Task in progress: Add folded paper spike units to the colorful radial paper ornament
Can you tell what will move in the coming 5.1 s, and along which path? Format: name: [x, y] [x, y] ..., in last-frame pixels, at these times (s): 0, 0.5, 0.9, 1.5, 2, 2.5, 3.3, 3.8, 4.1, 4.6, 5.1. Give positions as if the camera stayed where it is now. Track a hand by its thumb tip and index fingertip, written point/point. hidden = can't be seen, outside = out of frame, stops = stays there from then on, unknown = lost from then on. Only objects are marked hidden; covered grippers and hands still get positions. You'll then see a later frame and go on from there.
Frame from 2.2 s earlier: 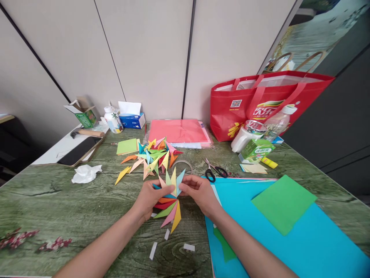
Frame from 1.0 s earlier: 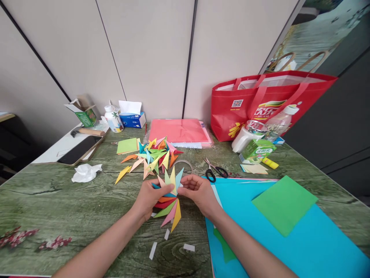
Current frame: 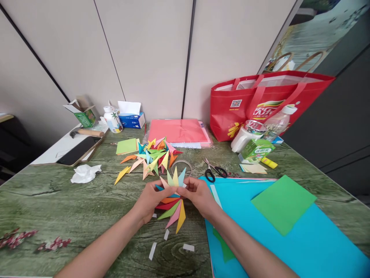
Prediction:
colorful radial paper ornament: [174, 199] [172, 209] [169, 209] [170, 210] [169, 210] [169, 210] [167, 208] [163, 204] [163, 204] [162, 224] [158, 218]
small white tape backing strip: [184, 186] [178, 193] [176, 190] [175, 193] [174, 194] [175, 193] [177, 193] [195, 205] [191, 226] stops
left hand: [178, 188]/[173, 191] [176, 190]/[167, 195] [175, 187]/[169, 191] [176, 189]/[168, 192] [175, 189]/[168, 192] [176, 191]/[169, 193] [173, 189]/[166, 190] [168, 185]/[162, 186] [168, 184]/[162, 185] [170, 198]/[167, 198] [165, 196]/[165, 195]
right hand: [177, 189]/[182, 190] [172, 203]/[178, 194] [178, 189]/[174, 189] [177, 194]/[172, 196] [177, 193]/[175, 194] [179, 191]/[179, 196] [179, 189]/[181, 197] [182, 187]/[179, 196] [180, 197]/[180, 197] [176, 183]/[173, 184] [145, 171]/[148, 166]

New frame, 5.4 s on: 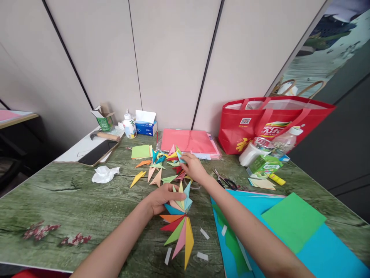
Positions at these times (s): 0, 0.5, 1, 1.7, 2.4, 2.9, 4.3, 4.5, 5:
colorful radial paper ornament: [181, 219] [178, 228] [172, 230] [179, 205] [184, 207] stops
yellow folded paper spike: [137, 178] [137, 178] [138, 178] [199, 158] [202, 187] [199, 183] [193, 186] [193, 186] [190, 187]
left hand: [188, 197]/[183, 198] [187, 211]/[185, 209] [180, 215]/[183, 217] [183, 187]/[179, 187] [188, 189]/[184, 190] [186, 189]/[184, 188] [191, 194]/[188, 191] stops
right hand: [181, 163]/[178, 160] [169, 161]/[166, 155] [143, 182]/[137, 180] [197, 159]/[194, 159] [205, 182]/[196, 179] [201, 184]/[196, 178] [197, 187]/[195, 188] [196, 187]/[196, 189] [194, 189]/[193, 192]

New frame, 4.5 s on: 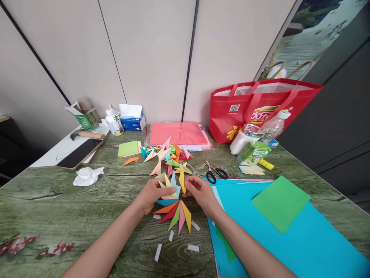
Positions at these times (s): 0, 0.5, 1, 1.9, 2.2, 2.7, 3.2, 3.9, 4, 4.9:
left hand: [177, 190]/[176, 187] [176, 189]/[175, 185] [176, 188]/[175, 186] [177, 190]/[174, 190] [178, 189]/[175, 189] [178, 191]/[175, 191] stops
right hand: [184, 182]/[184, 184] [181, 185]/[181, 187] [181, 187]/[181, 189] [179, 187]/[182, 191] [179, 186]/[181, 190] [178, 192]/[182, 188] [177, 194]/[182, 188] [177, 192]/[182, 192] [177, 193]/[183, 194] [179, 194]/[180, 190]

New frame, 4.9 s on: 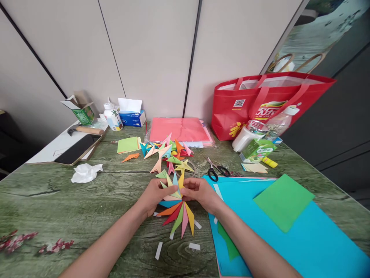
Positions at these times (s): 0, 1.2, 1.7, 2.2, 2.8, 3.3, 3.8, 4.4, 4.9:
yellow folded paper spike: [182, 181] [185, 187] [181, 185] [177, 182] [179, 184] stops
thin roll of white tape: [186, 167] [186, 167] [187, 169] [188, 163] [195, 163] [184, 184] [170, 162] [170, 162] [167, 161]
black-handled scissors: [216, 170] [216, 170] [216, 170] [216, 170] [216, 170] [216, 170] [213, 166] [213, 167] [215, 156]
pale yellow folded paper spike: [183, 166] [183, 166] [183, 166] [188, 166] [198, 177] stops
pale yellow folded paper spike: hidden hidden hidden [193, 163] [204, 164] stops
left hand: [180, 187]/[178, 190] [184, 195]/[178, 199] [179, 186]/[175, 186] [174, 184]/[169, 173] [168, 176]/[168, 169] [178, 189]/[184, 185] [166, 171]/[171, 174] [165, 169]/[169, 175] [162, 167]/[167, 176]
right hand: [181, 192]/[181, 188] [182, 204]/[182, 201] [190, 178]/[187, 178] [196, 170]/[193, 169] [206, 168]/[203, 160] [189, 184]/[184, 180] [216, 173]/[212, 166] [219, 168]/[216, 162] [212, 165]/[213, 153]

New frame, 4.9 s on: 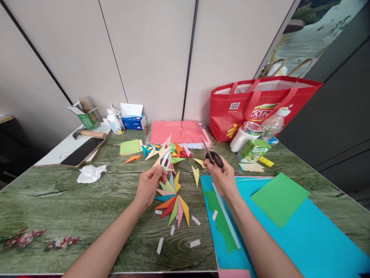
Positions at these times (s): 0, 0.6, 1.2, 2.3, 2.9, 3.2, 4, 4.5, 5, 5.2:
thin roll of white tape: [166, 160] [166, 162] [170, 169] [178, 172] [160, 161] [177, 173] [181, 175] [180, 175] [180, 172] [184, 171]
black-handled scissors: [211, 154] [210, 158] [190, 196] [190, 198] [193, 199] [203, 179] [204, 177] [204, 177] [204, 177] [206, 174]
left hand: [162, 166]/[167, 175] [160, 168]/[167, 180] [169, 176]/[168, 189] [174, 183]/[167, 197] [174, 187]/[161, 184] [168, 177]/[171, 186] [175, 180]/[178, 188] [174, 180]/[174, 189] [173, 184]/[175, 170] [179, 188]/[179, 180]
right hand: [209, 164]/[210, 153] [217, 163]/[209, 150] [195, 207]/[174, 205] [188, 209]/[183, 211] [198, 221]/[185, 210] [199, 186]/[195, 182] [198, 178]/[186, 166] [199, 180]/[185, 167] [196, 179]/[186, 166] [199, 173]/[189, 164]

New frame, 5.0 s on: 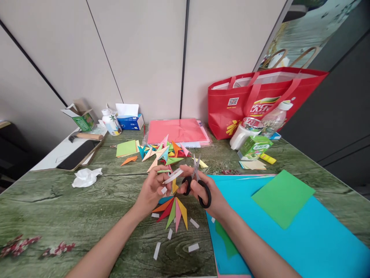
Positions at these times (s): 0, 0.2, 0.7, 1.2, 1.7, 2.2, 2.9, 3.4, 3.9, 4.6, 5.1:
thin roll of white tape: [173, 175] [178, 175] [180, 175] [178, 175] [180, 179] [185, 172] [174, 167] [177, 165] [174, 164] [183, 171] [182, 175]
black-handled scissors: [196, 183] [199, 178] [200, 178] [197, 179] [193, 186] [191, 188] [193, 188] [190, 198] [189, 195] [186, 195] [185, 195]
left hand: [167, 188]/[170, 172] [174, 192]/[174, 183] [175, 193]/[179, 180] [173, 191]/[181, 176] [179, 197]/[184, 177] [177, 196]/[182, 177] [167, 187]/[174, 179] [161, 180]/[167, 178] [158, 175]/[162, 174] [166, 184]/[171, 184] [166, 181]/[170, 181]
right hand: [191, 182]/[182, 168] [195, 175]/[185, 165] [196, 173]/[186, 162] [193, 176]/[182, 165] [180, 189]/[181, 176] [184, 188]/[189, 162] [187, 196]/[182, 189] [196, 210]/[184, 211] [192, 205]/[182, 206] [187, 201]/[184, 206] [180, 204]/[183, 201]

